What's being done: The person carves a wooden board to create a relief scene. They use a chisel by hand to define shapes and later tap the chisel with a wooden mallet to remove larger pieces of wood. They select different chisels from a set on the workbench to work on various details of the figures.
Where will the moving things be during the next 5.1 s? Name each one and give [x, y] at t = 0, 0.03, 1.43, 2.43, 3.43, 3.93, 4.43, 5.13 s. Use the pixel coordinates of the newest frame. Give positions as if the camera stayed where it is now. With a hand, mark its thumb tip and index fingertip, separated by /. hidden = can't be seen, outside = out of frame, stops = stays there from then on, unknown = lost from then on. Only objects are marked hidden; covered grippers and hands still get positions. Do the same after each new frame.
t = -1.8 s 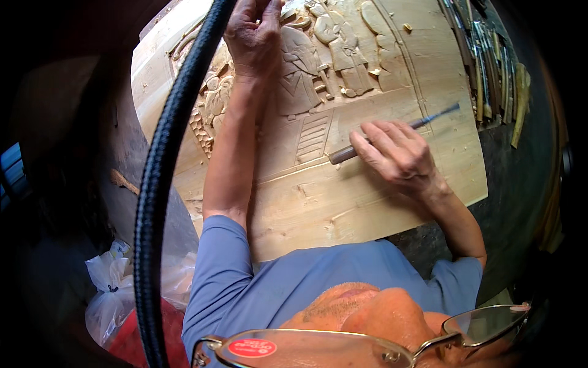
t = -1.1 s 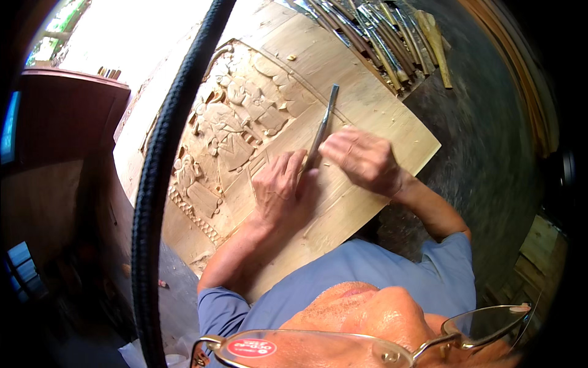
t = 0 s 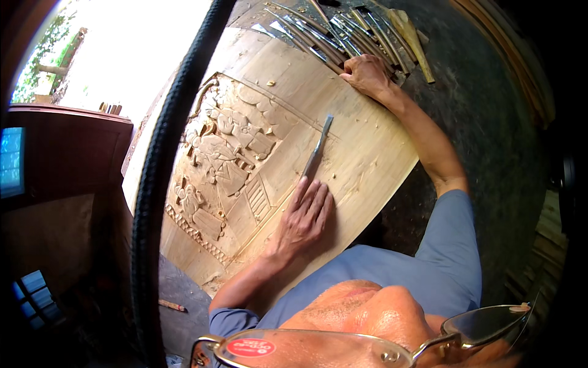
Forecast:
chisel with thick dark brown handle: [315, 158] [314, 161] [304, 174] [309, 179] stops
left hand: [320, 211]/[329, 193] [320, 214]/[329, 197] [273, 234]/[262, 221] [299, 224]/[289, 213] [276, 234]/[270, 224] [271, 232]/[267, 224] stops
right hand: [338, 77]/[348, 74] [339, 76]/[348, 74] [371, 44]/[379, 41] [391, 40]/[395, 39] [381, 25]/[384, 29] [340, 32]/[342, 29] [364, 69]/[373, 67] [356, 70]/[367, 64]

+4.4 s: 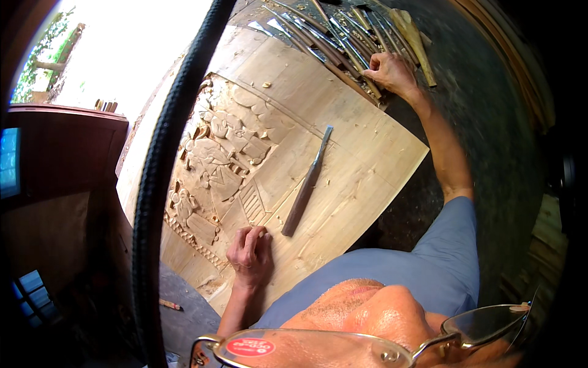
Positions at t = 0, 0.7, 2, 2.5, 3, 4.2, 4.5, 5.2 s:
right hand: [364, 71]/[373, 68] [357, 71]/[368, 65] [353, 79]/[365, 77] [356, 74]/[363, 67] [349, 79]/[365, 77] [299, 35]/[302, 54] [294, 43]/[302, 63] [299, 47]/[296, 54]

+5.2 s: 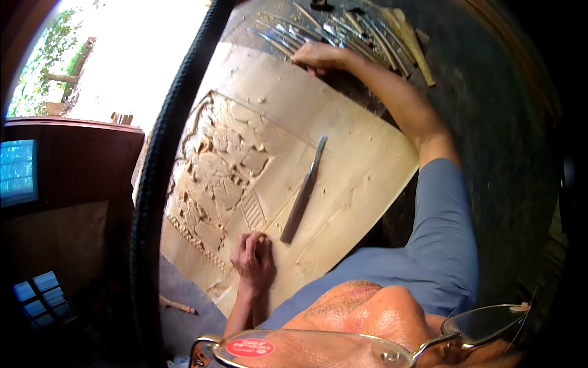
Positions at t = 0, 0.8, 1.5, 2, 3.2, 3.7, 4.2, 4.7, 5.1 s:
narrow chisel with slender brown handle: hidden hidden hidden hidden hidden hidden hidden [322, 26] outside
right hand: [292, 57]/[291, 64] [394, 66]/[399, 68] [402, 64]/[407, 63] [399, 50]/[406, 51] [383, 65]/[392, 67] [379, 65]/[384, 66] [331, 28]/[335, 25] outside outside

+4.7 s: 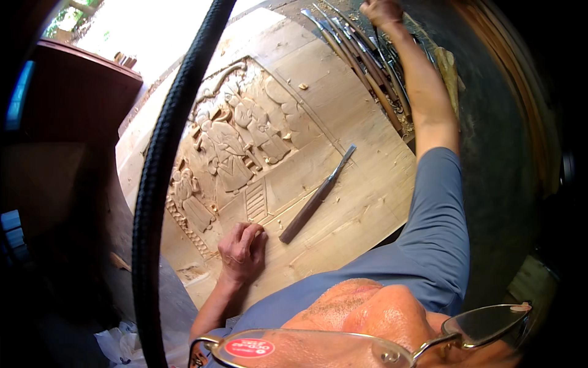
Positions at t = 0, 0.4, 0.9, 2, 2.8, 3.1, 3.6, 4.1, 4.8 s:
narrow chisel with slender brown handle: [378, 37] [406, 5] [420, 62] [292, 202] [290, 202] [290, 202] [291, 201] stops
left hand: [261, 236]/[259, 229] [266, 234]/[263, 228] [273, 232]/[267, 217] [284, 186]/[286, 170] [300, 191]/[287, 172] [299, 191]/[286, 173] [297, 189]/[285, 174] [294, 188]/[285, 175] [298, 189]/[289, 172]
right hand: [362, 1]/[371, 1] outside/[413, 1] [411, 68]/[402, 52] [304, 242]/[300, 216] [302, 239]/[292, 216] [301, 239]/[292, 216] [301, 237]/[293, 216] [301, 236]/[294, 217] [306, 237]/[301, 217]

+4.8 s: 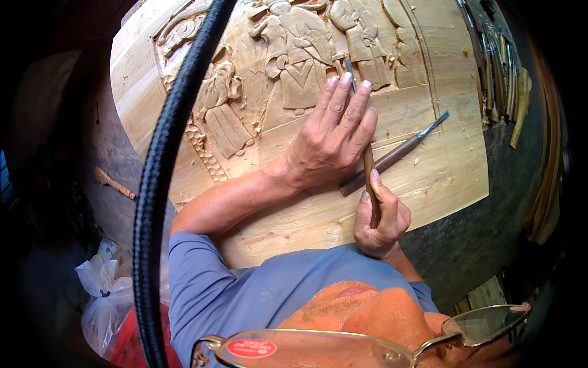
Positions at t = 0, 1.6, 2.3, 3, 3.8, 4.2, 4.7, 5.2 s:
narrow chisel with slender brown handle: [367, 144] [372, 143] [372, 140] [372, 130] [373, 138] [373, 130] [375, 144] [374, 132]
left hand: [369, 132]/[368, 109] [369, 131]/[372, 104] [367, 127]/[373, 102] [369, 120]/[372, 91] [371, 127]/[373, 100] [370, 122]/[373, 93] [369, 129]/[372, 108] [370, 123]/[375, 95]
right hand: [365, 193]/[374, 171] [371, 197]/[378, 175] [370, 190]/[377, 172] [369, 182]/[375, 160] [373, 191]/[379, 171] [374, 184]/[379, 162] [376, 196]/[383, 175] [372, 186]/[377, 165]

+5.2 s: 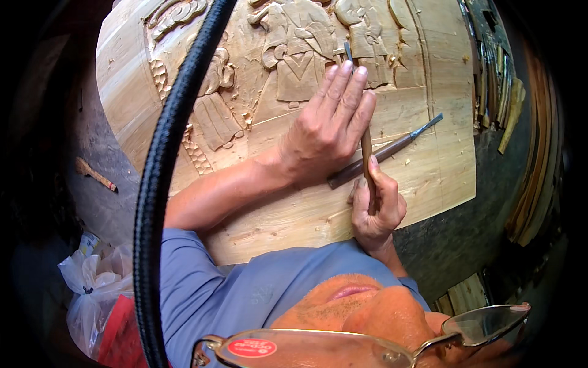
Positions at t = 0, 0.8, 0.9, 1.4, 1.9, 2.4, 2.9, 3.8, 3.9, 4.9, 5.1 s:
narrow chisel with slender brown handle: [365, 130] [367, 128] [366, 128] [368, 139] [369, 125] [370, 138] [368, 135] [410, 150] [451, 163] [372, 145] [373, 140]
left hand: [362, 121]/[369, 93] [366, 117]/[371, 91] [364, 116]/[369, 89] [365, 127]/[370, 99] [367, 113]/[373, 84] [367, 125]/[373, 98] [363, 123]/[368, 97] [379, 139]/[406, 117] [386, 168]/[414, 156] [368, 149]/[384, 127] [369, 143]/[383, 122]
right hand: [360, 184]/[367, 163] [362, 186]/[370, 165] [361, 182]/[369, 160] [366, 194]/[373, 172] [363, 182]/[370, 161] [366, 194]/[374, 174] [362, 189]/[370, 172] [398, 189]/[416, 165] [423, 197]/[448, 175] [371, 192]/[381, 165] [372, 186]/[381, 159]

